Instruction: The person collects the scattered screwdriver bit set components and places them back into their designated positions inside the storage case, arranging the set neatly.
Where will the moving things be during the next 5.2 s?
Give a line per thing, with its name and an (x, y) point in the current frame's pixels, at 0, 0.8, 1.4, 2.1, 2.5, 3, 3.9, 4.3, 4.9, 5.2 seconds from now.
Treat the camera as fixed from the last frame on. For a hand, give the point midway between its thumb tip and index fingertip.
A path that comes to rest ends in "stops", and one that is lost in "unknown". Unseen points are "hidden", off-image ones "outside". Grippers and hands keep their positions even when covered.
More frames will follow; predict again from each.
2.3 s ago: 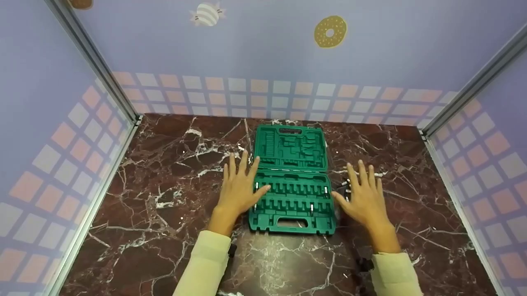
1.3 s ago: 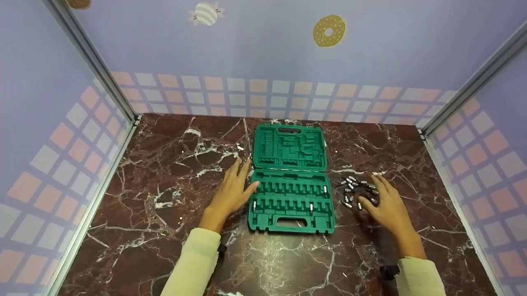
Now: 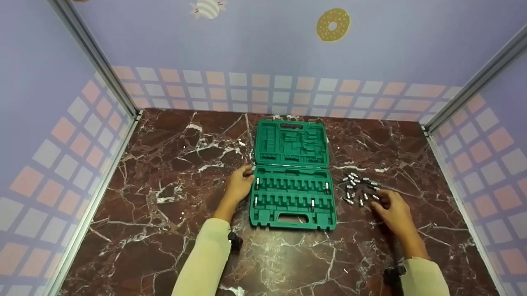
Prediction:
silver socket screwdriver bit: (375, 197) (375, 197) (376, 198) (374, 197) (365, 190) (346, 189) (304, 183) (287, 180) (271, 179) (265, 180)
right hand: (371, 193) (371, 193) (372, 194) (369, 192) (360, 187) (341, 184) (299, 180) (282, 177) (266, 175) (261, 176)

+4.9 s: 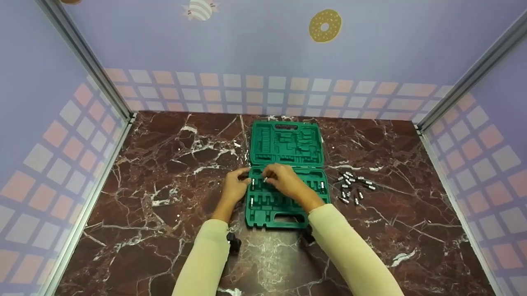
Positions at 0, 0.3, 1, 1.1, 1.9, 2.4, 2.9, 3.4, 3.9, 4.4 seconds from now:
right hand: (261, 175) (257, 177) (255, 175) (256, 175) (257, 174) (271, 174) (296, 171) (322, 169) (345, 171) (359, 180)

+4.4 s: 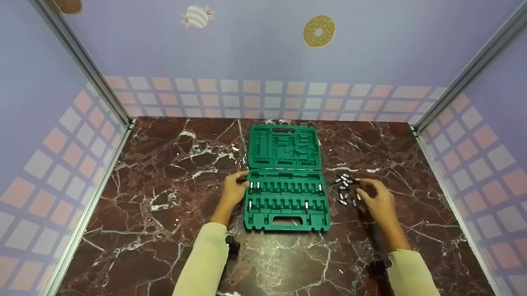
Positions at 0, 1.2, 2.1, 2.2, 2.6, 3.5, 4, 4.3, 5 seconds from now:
silver socket screwdriver bit: (358, 197) (359, 197) (360, 197) (359, 197) (355, 194) (320, 187) (303, 187) (294, 185) (274, 185)
right hand: (356, 182) (356, 192) (357, 192) (356, 192) (350, 188) (315, 184) (298, 184) (288, 183) (270, 181)

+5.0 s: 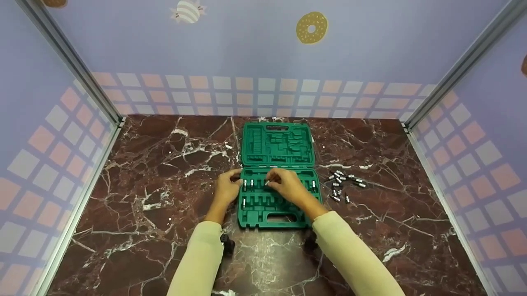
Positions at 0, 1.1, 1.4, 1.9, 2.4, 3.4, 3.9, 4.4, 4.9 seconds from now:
right hand: (264, 179) (254, 176) (254, 175) (255, 174) (256, 175) (284, 169) (310, 168) (330, 175) (344, 183)

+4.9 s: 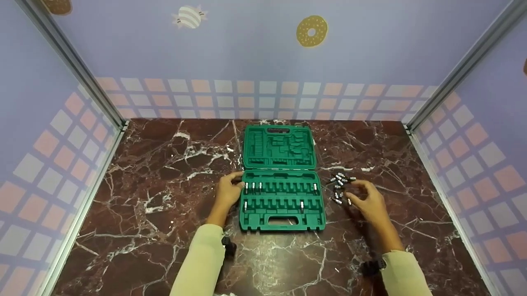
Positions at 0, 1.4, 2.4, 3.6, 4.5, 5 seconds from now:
silver socket screwdriver bit: (349, 201) (351, 199) (350, 195) (323, 183) (291, 182) (278, 183)
right hand: (346, 185) (346, 196) (344, 191) (317, 180) (286, 180) (272, 180)

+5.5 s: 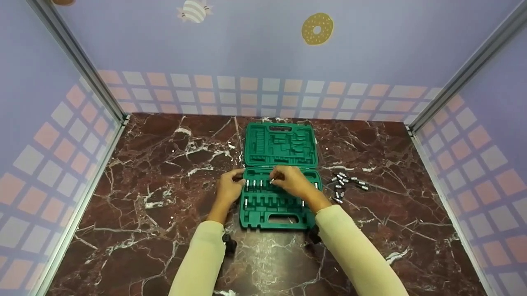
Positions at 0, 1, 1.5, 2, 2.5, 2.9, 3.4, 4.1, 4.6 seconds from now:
right hand: (267, 177) (263, 177) (264, 175) (264, 176) (266, 175) (276, 173) (300, 172) (333, 177) (353, 180)

